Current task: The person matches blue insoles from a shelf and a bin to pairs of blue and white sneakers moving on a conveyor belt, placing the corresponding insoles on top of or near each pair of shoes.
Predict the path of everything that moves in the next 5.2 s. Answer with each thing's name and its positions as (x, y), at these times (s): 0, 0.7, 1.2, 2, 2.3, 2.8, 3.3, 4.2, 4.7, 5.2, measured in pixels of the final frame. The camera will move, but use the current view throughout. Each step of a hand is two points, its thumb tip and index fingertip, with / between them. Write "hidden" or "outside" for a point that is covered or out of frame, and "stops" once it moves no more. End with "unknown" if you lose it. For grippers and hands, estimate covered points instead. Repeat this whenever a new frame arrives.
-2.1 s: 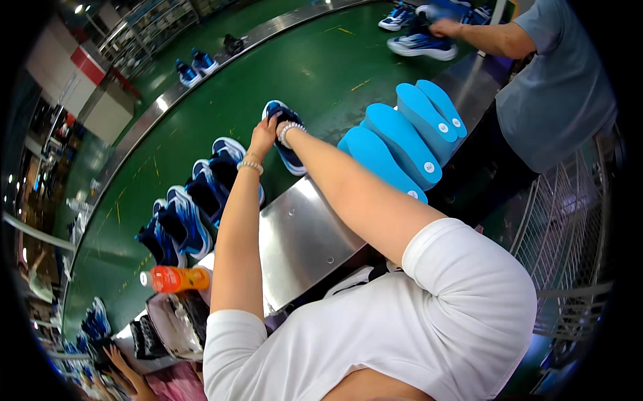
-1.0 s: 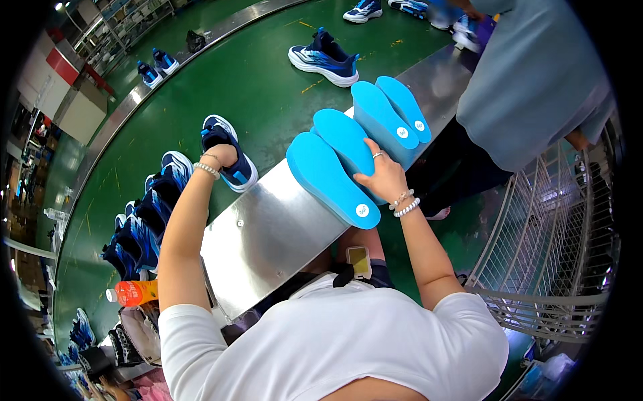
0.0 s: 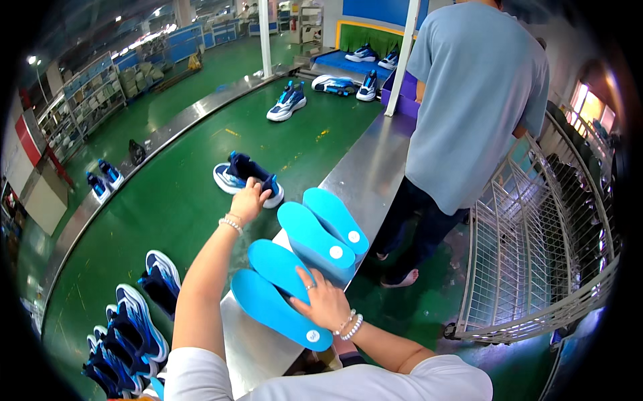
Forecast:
blue and white sneaker: (246, 180) (218, 222) (192, 270) (190, 265) (194, 260) (172, 292) (190, 270) (166, 296) (147, 308) (147, 308)
blue and white sneaker: hidden hidden hidden hidden hidden hidden hidden (248, 184) (252, 176) (199, 231)
light blue insole: (284, 271) (277, 266) (223, 264) hidden hidden hidden hidden hidden hidden hidden
light blue insole: (278, 309) (278, 309) (278, 309) (278, 309) (278, 309) (278, 309) (278, 309) (278, 309) (278, 309) (264, 302)
left hand: (268, 196)/(259, 186) (237, 230)/(230, 231) (188, 246)/(165, 236) (184, 254)/(184, 243) (182, 255)/(183, 250) (164, 263)/(156, 253) (191, 259)/(189, 256) (159, 287)/(157, 284) (282, 186)/(274, 172) (205, 226)/(202, 229)
right hand: (294, 301)/(303, 269) (290, 286)/(289, 250) (217, 258)/(217, 254) (188, 257)/(193, 251) (184, 257)/(187, 245) (194, 290)/(192, 288) (245, 347)/(243, 349) (282, 324)/(270, 300) (281, 332)/(273, 311) (281, 324)/(275, 295)

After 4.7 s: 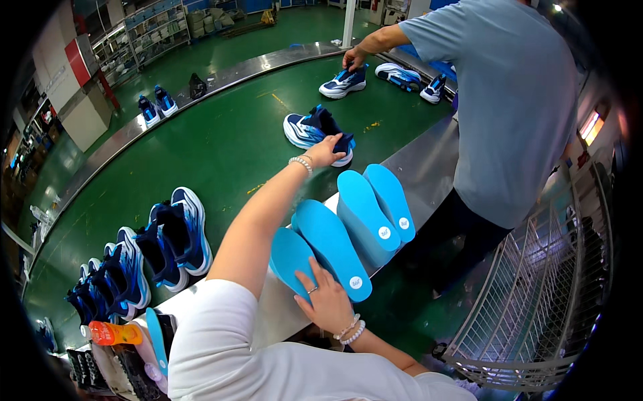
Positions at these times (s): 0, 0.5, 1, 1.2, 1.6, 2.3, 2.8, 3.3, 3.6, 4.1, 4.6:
blue and white sneaker: (318, 135) (252, 173) (232, 212) (233, 207) (223, 211) (224, 210) (233, 207) (217, 204) (221, 204) (225, 209) (219, 211)
light blue insole: (298, 266) (293, 266) (281, 251) (259, 228) hidden hidden hidden hidden hidden hidden hidden
left hand: (344, 154)/(340, 138) (258, 171)/(253, 173) (232, 192)/(210, 171) (232, 194)/(215, 167) (220, 194)/(216, 176) (213, 203)/(214, 183) (232, 202)/(234, 200) (216, 185)/(210, 181) (224, 201)/(222, 197) (224, 222)/(221, 222) (217, 210)/(212, 212)
right hand: (301, 296)/(301, 273) (303, 288)/(309, 257) (302, 269)/(308, 233) (280, 243)/(283, 216) (223, 209)/(226, 206) (217, 202)/(217, 195) (327, 245)/(335, 228) (319, 252)/(327, 231) (327, 245)/(330, 227) stops

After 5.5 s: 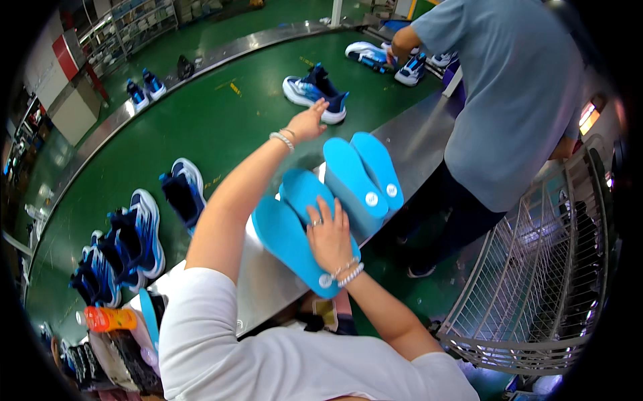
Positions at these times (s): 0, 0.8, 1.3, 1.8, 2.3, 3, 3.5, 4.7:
blue and white sneaker: (314, 95) (234, 157) (225, 182) (224, 177) (231, 179) (212, 185) (215, 190) (189, 203)
light blue insole: (311, 203) (314, 205) (317, 201) (231, 175) hidden hidden hidden hidden
left hand: (324, 129)/(326, 103) (252, 168)/(242, 166) (218, 174)/(202, 156) (212, 174)/(211, 176) (211, 172)/(212, 174) (203, 175)/(203, 176) (224, 191)/(226, 194) (194, 207)/(192, 210)
right hand: (312, 227)/(313, 208) (316, 221)/(329, 191) (322, 204)/(340, 172) (225, 171)/(234, 178) (226, 172)/(230, 164) (214, 183)/(215, 174) (294, 250)/(307, 217) (286, 240)/(298, 216)

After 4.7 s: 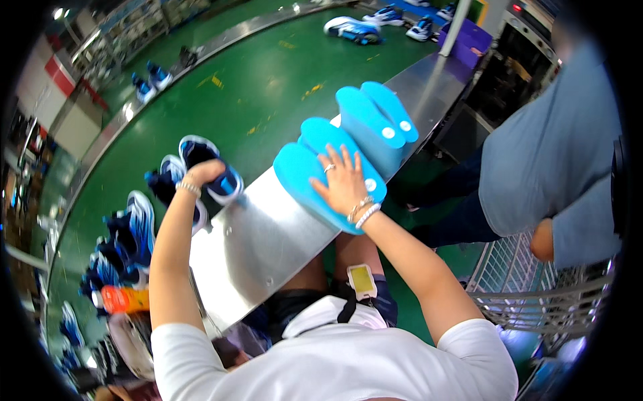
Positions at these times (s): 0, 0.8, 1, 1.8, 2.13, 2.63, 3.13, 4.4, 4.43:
blue and white sneaker: (211, 170) (185, 177) stops
blue and white sneaker: hidden (318, 59) (318, 59) (318, 59) (314, 68) (243, 134) (243, 143) (231, 156) (226, 159)
left hand: (216, 173)/(214, 177) (201, 181)/(189, 175) (203, 184)/(189, 177) (323, 71)/(317, 60) (328, 69)/(322, 74) (244, 142)/(240, 138) (225, 142)/(205, 127) (217, 153)/(217, 140) (213, 156)/(212, 143)
right hand: (314, 181)/(323, 158) (324, 173)/(333, 153) (321, 198)/(325, 169) (311, 215)/(312, 190) (312, 221)/(312, 195) (312, 206)/(315, 180) (330, 206)/(334, 176) (220, 151)/(223, 146) (215, 154)/(219, 148)

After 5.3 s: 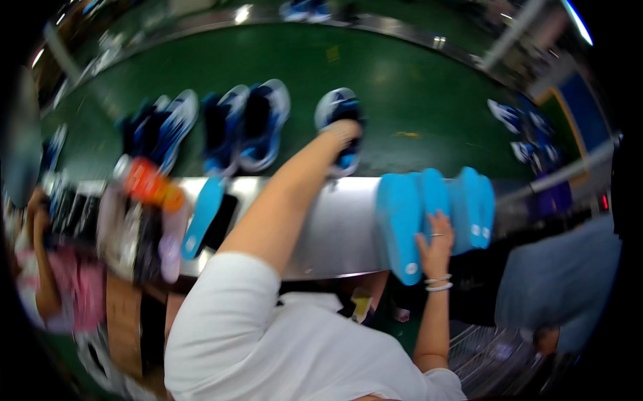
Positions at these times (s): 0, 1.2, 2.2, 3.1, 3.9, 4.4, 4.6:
blue and white sneaker: (341, 130) (306, 125) (298, 121) stops
blue and white sneaker: hidden (532, 134) (532, 134) (401, 143) (350, 131) stops
light blue insole: (435, 206) (435, 206) (435, 206) (431, 206) (384, 134) hidden hidden
left hand: (349, 132)/(348, 133) (304, 137)/(302, 137) (450, 149)/(461, 132) (367, 147)/(369, 134) (340, 115)/(339, 108) (354, 118)/(351, 113) (353, 122)/(352, 114)
right hand: (418, 236)/(432, 217) (410, 225)/(420, 210) (415, 227)/(422, 214) (422, 220)/(448, 197) (377, 125)/(369, 128) (346, 124)/(351, 113) (349, 129)/(354, 120)

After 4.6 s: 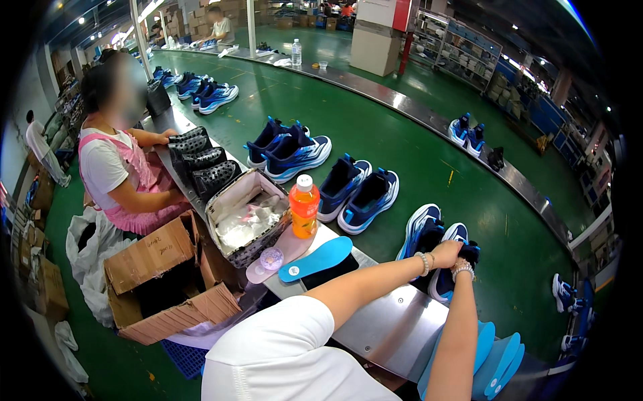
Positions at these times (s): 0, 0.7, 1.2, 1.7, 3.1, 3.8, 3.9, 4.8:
left hand: (457, 257)/(459, 250) (457, 272)/(454, 272) (429, 251)/(426, 250) (423, 252)/(420, 253) (453, 281)/(459, 270) (442, 271)/(444, 266) (440, 269)/(442, 264) (446, 277)/(452, 270)
right hand: (445, 259)/(453, 253) (470, 341)/(483, 336) (449, 343)/(467, 340) (451, 343)/(468, 340) (455, 347)/(467, 337) (458, 338)/(469, 332) (459, 336)/(468, 331) (455, 347)/(466, 342)

